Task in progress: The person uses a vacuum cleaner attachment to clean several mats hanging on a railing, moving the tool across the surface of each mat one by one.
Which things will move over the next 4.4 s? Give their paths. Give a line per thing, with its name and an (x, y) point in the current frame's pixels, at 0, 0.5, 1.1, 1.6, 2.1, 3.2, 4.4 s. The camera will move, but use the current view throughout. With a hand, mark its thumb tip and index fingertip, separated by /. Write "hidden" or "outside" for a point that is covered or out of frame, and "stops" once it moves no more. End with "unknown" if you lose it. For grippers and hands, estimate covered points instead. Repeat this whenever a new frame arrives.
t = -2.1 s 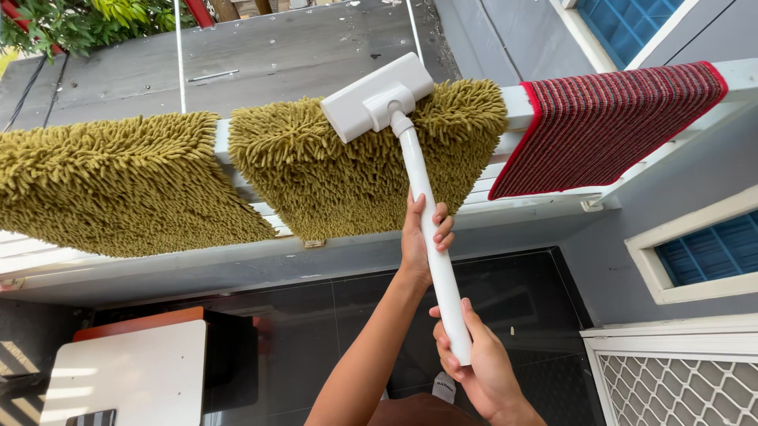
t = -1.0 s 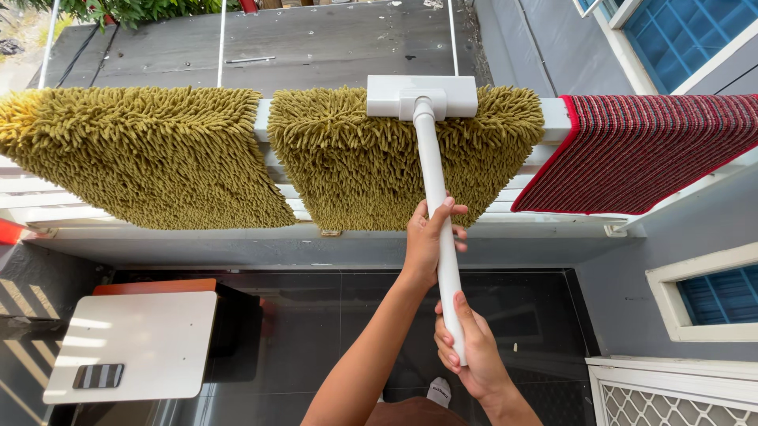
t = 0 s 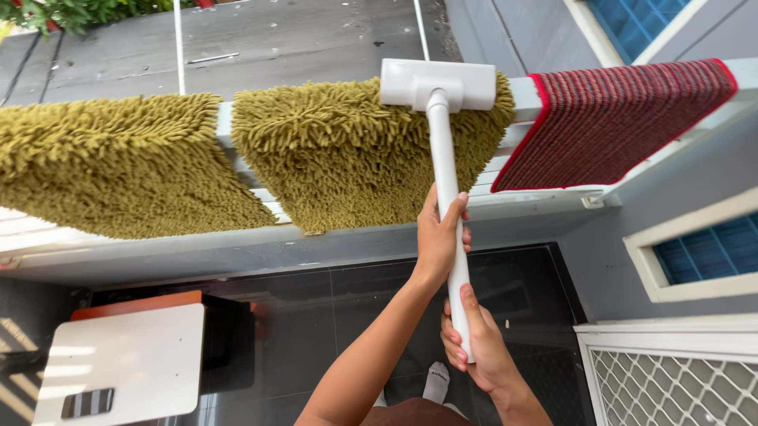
white vacuum attachment with tube: (444, 163) (342, 177) (475, 171) (472, 164) (328, 175) (315, 218) (273, 227)
left hand: (465, 194)/(462, 194) (369, 210)/(320, 172) (489, 211)/(455, 156) (490, 196)/(452, 146) (354, 219)/(316, 173) (321, 281)/(295, 234) (317, 278)/(301, 229)
right hand: (471, 285)/(447, 314) (396, 287)/(378, 321) (494, 298)/(462, 320) (500, 281)/(473, 309) (369, 300)/(349, 329) (307, 349)/(317, 368) (346, 349)/(365, 341)

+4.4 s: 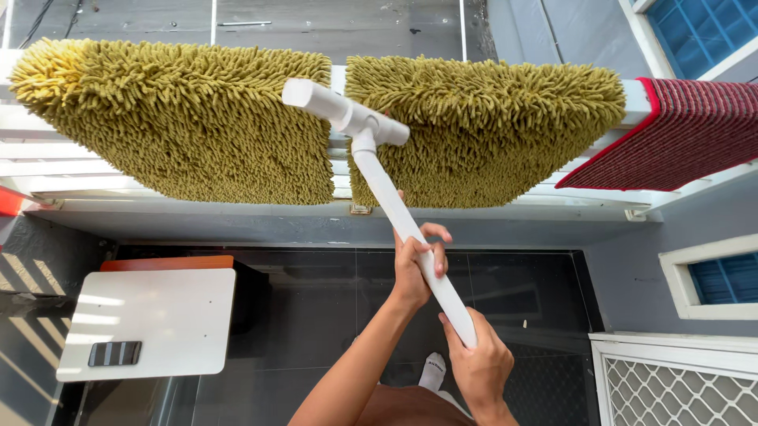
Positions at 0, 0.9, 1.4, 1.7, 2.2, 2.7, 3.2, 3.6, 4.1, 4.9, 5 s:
white vacuum attachment with tube: (383, 189) (491, 180) (489, 179) (477, 167) (478, 159) (457, 167) (408, 146) (429, 150) (494, 191) (498, 196) (473, 193)
left hand: (428, 244)/(406, 195) (468, 167)/(432, 152) (443, 111)/(427, 106) (460, 138)/(463, 140) (487, 175)/(489, 185) (470, 204)/(465, 192) (426, 193)/(394, 158) (445, 199)/(414, 162) (503, 247)/(478, 211) (503, 253)/(484, 218) (479, 249)/(459, 215)
right hand: (445, 318)/(462, 313) (461, 316)/(462, 332) (468, 306)/(470, 321) (465, 298)/(464, 316) (456, 300)/(455, 317) (441, 310)/(440, 322) (405, 288)/(408, 305) (432, 289)/(423, 311) (470, 314)/(463, 335) (464, 307)/(457, 323) (443, 306)/(440, 320)

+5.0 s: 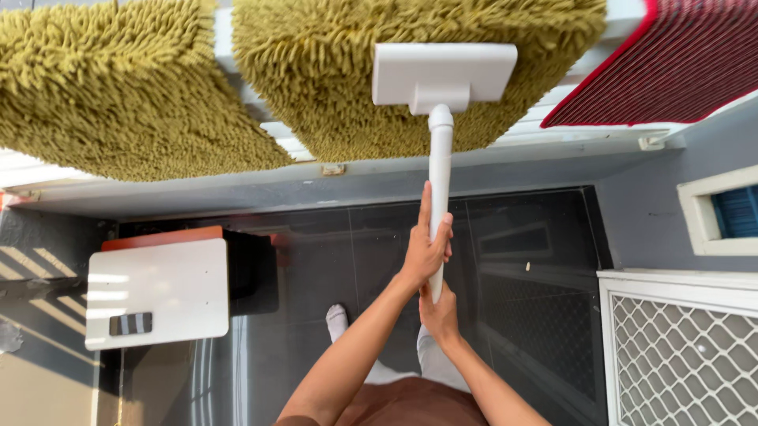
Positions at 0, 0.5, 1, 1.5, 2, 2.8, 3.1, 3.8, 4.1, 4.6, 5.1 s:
white vacuum attachment with tube: (441, 154) (376, 161) (448, 140) (489, 140) (372, 139) (449, 141) (529, 131) (460, 158) (411, 164) (343, 176) (441, 157)
left hand: (450, 218)/(425, 182) (389, 222)/(363, 190) (465, 206)/(436, 171) (479, 203)/(470, 164) (388, 201)/(359, 172) (483, 192)/(451, 171) (544, 201)/(513, 163) (445, 209)/(446, 176) (404, 223)/(394, 191) (376, 218)/(338, 201) (481, 204)/(437, 184)
right hand: (422, 282)/(421, 294) (375, 281)/(379, 282) (439, 265)/(441, 265) (425, 259)/(420, 280) (375, 260)/(385, 257) (501, 246)/(518, 256) (510, 254)/(519, 261) (380, 260)/(382, 270) (353, 281)/(358, 292) (388, 275)/(395, 273) (485, 260)/(494, 264)

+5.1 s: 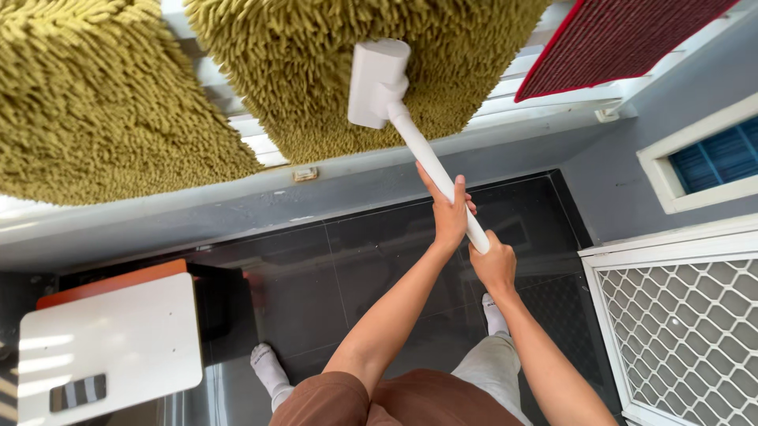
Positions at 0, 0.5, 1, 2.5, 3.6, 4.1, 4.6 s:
white vacuum attachment with tube: (415, 140) (468, 143) (466, 168) (316, 208) (390, 180) (443, 179) (343, 213)
left hand: (460, 179)/(415, 166) (488, 203)/(461, 163) (460, 216)/(448, 173) (350, 211)/(348, 225) (419, 182)/(419, 185) (473, 190)/(467, 197) (364, 207)/(339, 209)
right hand: (470, 240)/(480, 242) (457, 260)/(461, 274) (425, 261)/(428, 280) (389, 292)/(406, 298) (450, 255)/(466, 261) (496, 269)/(508, 280) (420, 267)/(435, 268)

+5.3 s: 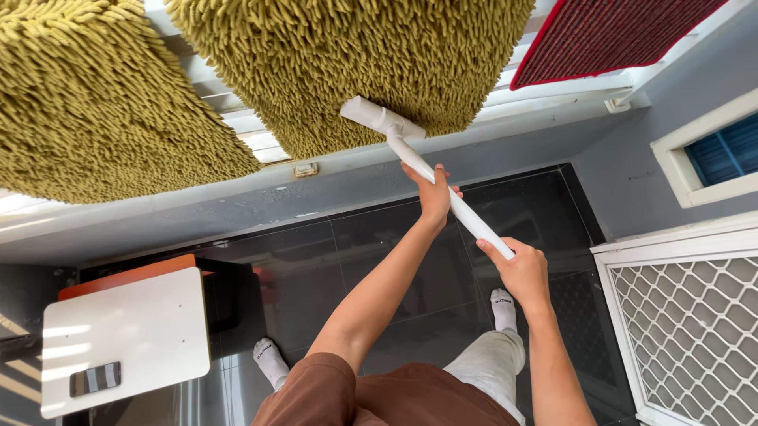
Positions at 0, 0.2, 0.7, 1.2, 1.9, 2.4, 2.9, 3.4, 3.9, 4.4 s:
white vacuum attachment with tube: (417, 163) (427, 162) (434, 168) (475, 115) (472, 147) (466, 162) (468, 180) (351, 177) (416, 137) (476, 139)
left hand: (440, 168)/(401, 163) (453, 171)/(411, 164) (462, 182)/(416, 169) (484, 169)/(463, 130) (475, 185)/(469, 145) (468, 214)/(445, 176) (475, 223)/(452, 186) (398, 207)/(356, 193) (452, 171)/(401, 144) (496, 189)/(460, 142)
right hand: (479, 242)/(489, 247) (487, 249)/(496, 255) (485, 265)/(492, 270) (450, 257)/(448, 264) (434, 261)/(441, 270) (434, 262)/(440, 275) (440, 281)/(447, 292) (430, 275)/(436, 270) (465, 245)/(472, 244) (482, 257)/(487, 262)

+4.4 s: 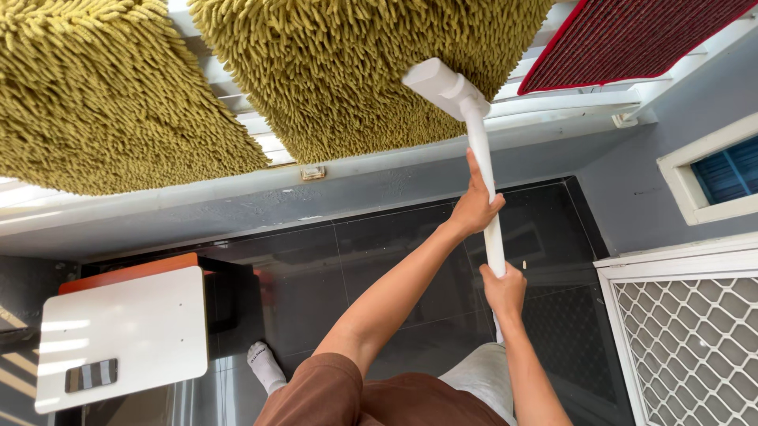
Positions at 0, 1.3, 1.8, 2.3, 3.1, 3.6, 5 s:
white vacuum attachment with tube: (480, 148) (464, 132) (452, 175) (441, 192) (432, 206) (409, 229) (454, 90)
left hand: (499, 197)/(463, 150) (464, 177)/(460, 135) (455, 209)/(446, 172) (448, 219)/(426, 191) (436, 218)/(427, 197) (388, 178)/(398, 178) (471, 145)/(446, 100)
right hand: (484, 265)/(489, 270) (423, 253)/(421, 272) (418, 276)/(426, 284) (418, 286)/(427, 292) (412, 278)/(412, 289) (426, 324)/(425, 328) (424, 232)/(436, 235)

